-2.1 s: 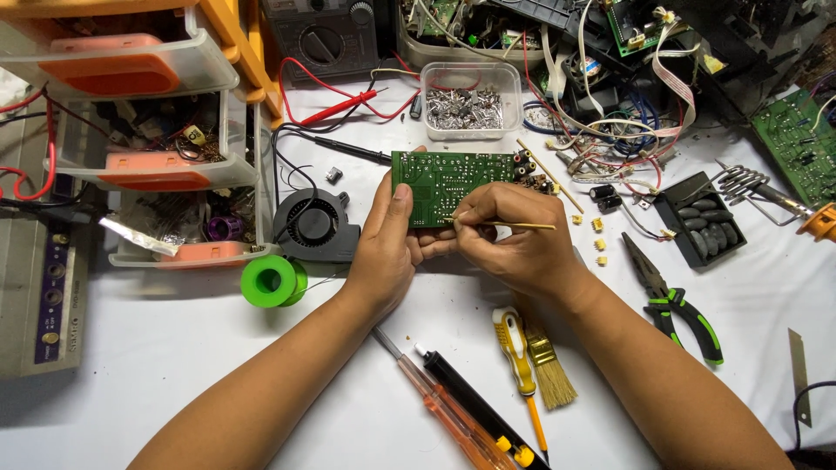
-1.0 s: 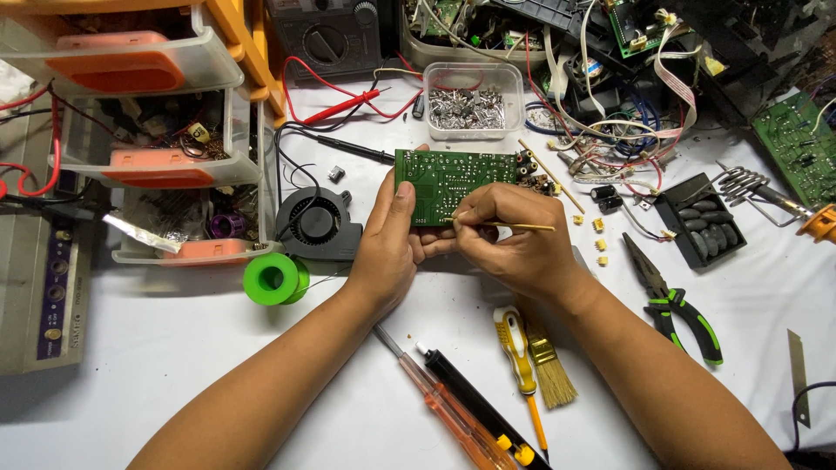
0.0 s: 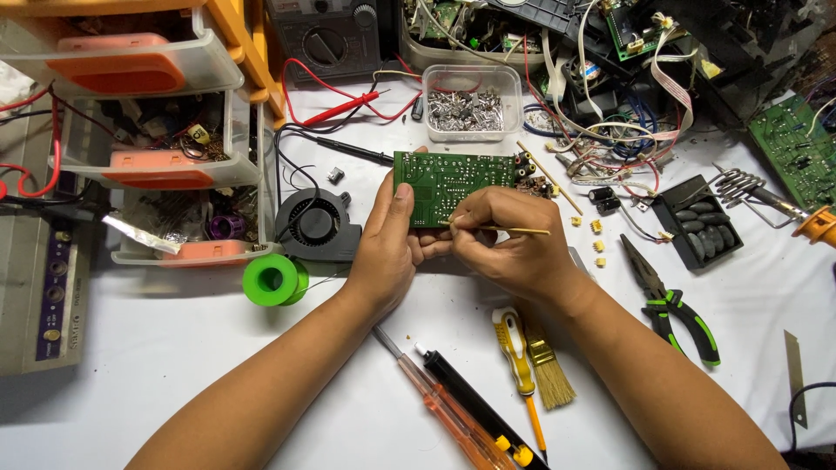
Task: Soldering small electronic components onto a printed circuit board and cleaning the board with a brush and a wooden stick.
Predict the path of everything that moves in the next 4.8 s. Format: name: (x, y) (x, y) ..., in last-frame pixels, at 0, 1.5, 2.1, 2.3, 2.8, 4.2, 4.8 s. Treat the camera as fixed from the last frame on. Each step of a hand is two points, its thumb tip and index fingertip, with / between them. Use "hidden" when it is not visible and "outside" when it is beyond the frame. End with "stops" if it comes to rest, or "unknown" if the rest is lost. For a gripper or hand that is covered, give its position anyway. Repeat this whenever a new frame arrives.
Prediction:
thin wooden stick: (500, 228) (519, 233) (512, 233) (514, 232) (523, 229) stops
right hand: (457, 221)/(459, 225) (473, 221)/(475, 227) (469, 222)/(473, 228) (469, 221)/(472, 226) (476, 220)/(482, 227) stops

